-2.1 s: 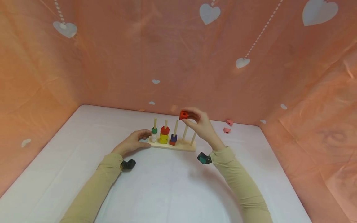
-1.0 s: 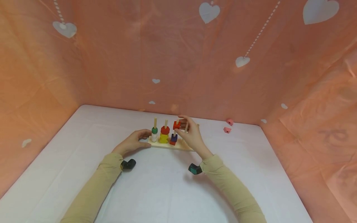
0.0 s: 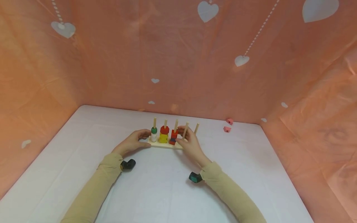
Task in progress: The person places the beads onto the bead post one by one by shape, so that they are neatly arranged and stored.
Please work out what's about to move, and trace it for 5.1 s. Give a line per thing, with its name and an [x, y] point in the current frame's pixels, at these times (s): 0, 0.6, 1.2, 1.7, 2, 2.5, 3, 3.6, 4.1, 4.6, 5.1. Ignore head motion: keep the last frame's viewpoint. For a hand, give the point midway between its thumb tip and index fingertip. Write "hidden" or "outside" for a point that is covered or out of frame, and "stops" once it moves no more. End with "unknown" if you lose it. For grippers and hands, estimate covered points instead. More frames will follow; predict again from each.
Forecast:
pink wooden bead: [227, 129] [227, 129] [227, 129] [227, 129] [227, 129] [226, 129] [222, 133] [222, 133] [223, 128] [219, 116] [200, 115]
right hand: [175, 133] [193, 141] [227, 133] [230, 129] [226, 129] [223, 128] [219, 132] [219, 133] [221, 128] [217, 117] [198, 115]

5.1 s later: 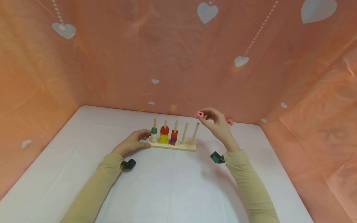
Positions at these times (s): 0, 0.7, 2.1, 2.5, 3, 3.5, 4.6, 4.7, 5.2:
pink wooden bead: [200, 115] [188, 120] [182, 141] stops
right hand: [198, 116] [186, 122] [180, 142] [189, 138] [221, 126] [228, 120] [225, 122] stops

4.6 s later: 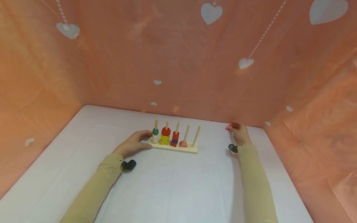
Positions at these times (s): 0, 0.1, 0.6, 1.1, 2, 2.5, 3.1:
pink wooden bead: [229, 128] [229, 128] [228, 130] [229, 130] [223, 115] [205, 114] [189, 122]
right hand: [227, 125] [228, 125] [227, 127] [227, 129] [221, 115] [203, 114] [188, 123]

